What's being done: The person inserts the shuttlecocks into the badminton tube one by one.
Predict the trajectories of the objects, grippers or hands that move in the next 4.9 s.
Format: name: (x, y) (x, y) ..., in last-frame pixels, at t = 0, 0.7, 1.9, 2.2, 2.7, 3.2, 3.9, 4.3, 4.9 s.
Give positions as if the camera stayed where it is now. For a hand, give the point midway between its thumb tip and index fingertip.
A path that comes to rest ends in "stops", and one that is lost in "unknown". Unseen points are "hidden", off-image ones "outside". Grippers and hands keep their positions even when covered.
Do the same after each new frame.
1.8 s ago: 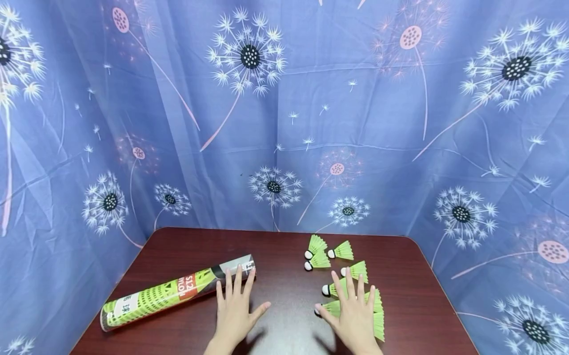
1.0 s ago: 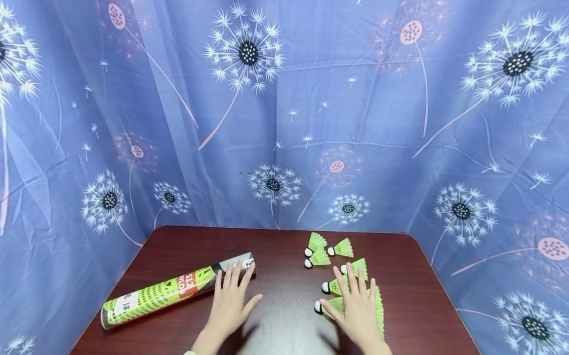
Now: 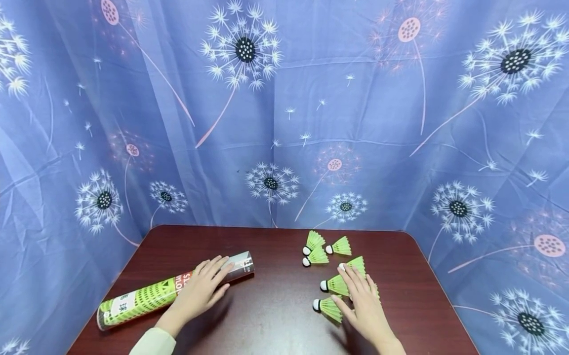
green and black shuttlecock tube: (176, 287) (176, 287) (177, 286) (177, 286) (181, 286) (188, 287) (201, 288) (203, 290) (204, 293)
left hand: (234, 274) (217, 276) (197, 284) (198, 284) (201, 285) (206, 287) (216, 291) stops
right hand: (339, 283) (359, 287) (382, 303) (381, 305) (380, 307) (381, 309) (382, 314) (384, 321) (384, 323)

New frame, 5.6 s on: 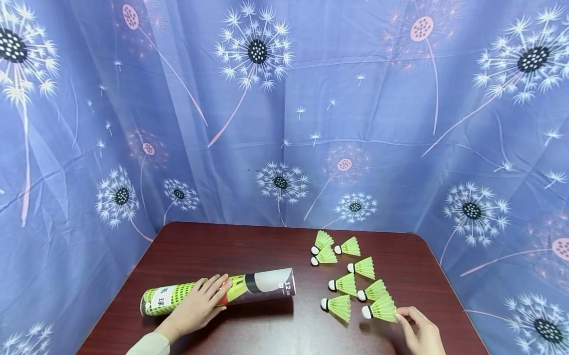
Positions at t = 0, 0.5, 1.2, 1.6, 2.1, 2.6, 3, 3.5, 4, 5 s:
yellow-green shuttlecock: (380, 311) (366, 293) (344, 283) (335, 280) (324, 279) (316, 278) (310, 278) (304, 278) stops
right hand: (397, 313) (383, 300) (361, 288) (352, 285) (340, 283) (331, 283) (324, 283) (316, 284) (309, 284) (302, 287)

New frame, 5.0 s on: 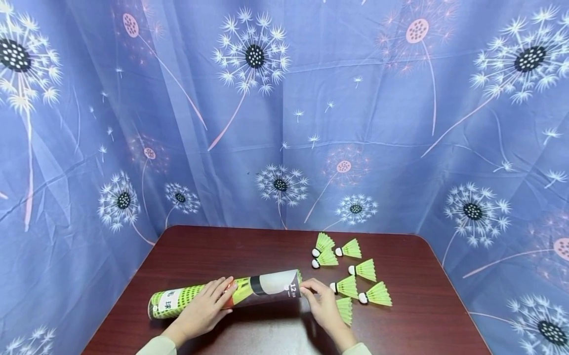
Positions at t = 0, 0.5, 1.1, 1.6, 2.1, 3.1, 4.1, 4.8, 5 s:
right hand: (302, 289) (301, 290) (301, 290) (318, 285) (347, 281) (358, 295) (349, 308) stops

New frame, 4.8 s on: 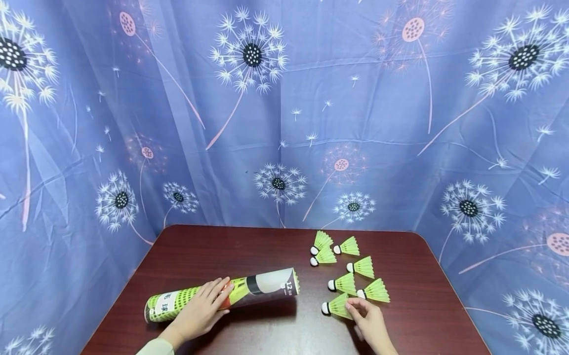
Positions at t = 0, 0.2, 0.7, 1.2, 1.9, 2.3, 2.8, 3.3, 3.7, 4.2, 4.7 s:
yellow-green shuttlecock: (337, 307) (337, 307) (334, 302) (329, 293) (317, 279) (311, 279) stops
right hand: (349, 305) (349, 304) (346, 299) (343, 293) (329, 277) (320, 276) (317, 275) (313, 277) (308, 280) stops

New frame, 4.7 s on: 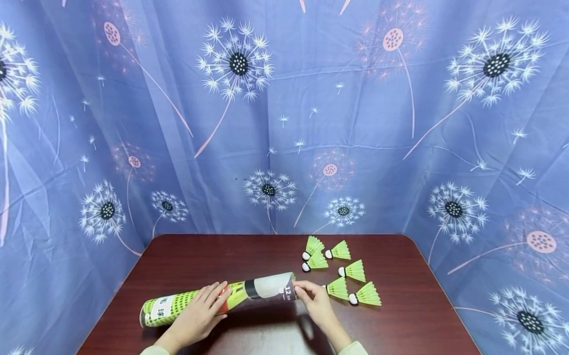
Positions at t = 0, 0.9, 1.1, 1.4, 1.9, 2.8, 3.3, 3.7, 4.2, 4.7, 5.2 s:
yellow-green shuttlecock: (366, 295) (366, 295) (366, 295) (366, 295) (366, 295) (364, 297) (364, 298) (366, 298) (365, 290) (354, 280) (341, 273)
right hand: (296, 287) (339, 272) (355, 271) (372, 272) (383, 281) (378, 293) (379, 297) (381, 297) (382, 289) (372, 279) (358, 274)

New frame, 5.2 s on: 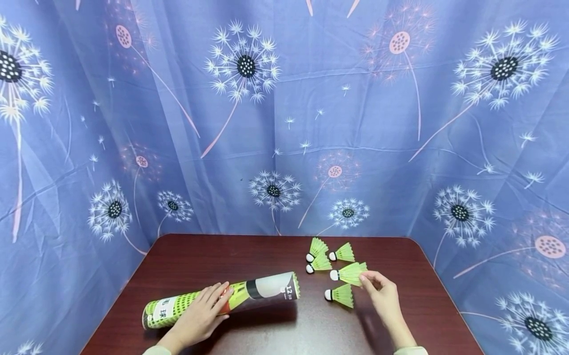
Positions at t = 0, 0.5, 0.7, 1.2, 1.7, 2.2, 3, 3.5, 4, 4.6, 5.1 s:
yellow-green shuttlecock: (348, 274) (318, 281) (312, 282) (305, 285) (302, 285) (300, 286) stops
yellow-green shuttlecock: (340, 295) (340, 295) (340, 295) (340, 295) (340, 295) (340, 295) (340, 295) (340, 295) (340, 295) (340, 295) (320, 314)
right hand: (362, 276) (334, 283) (326, 284) (315, 286) (309, 288) (304, 289) (300, 292) (305, 291) (324, 292) (333, 306) (336, 315)

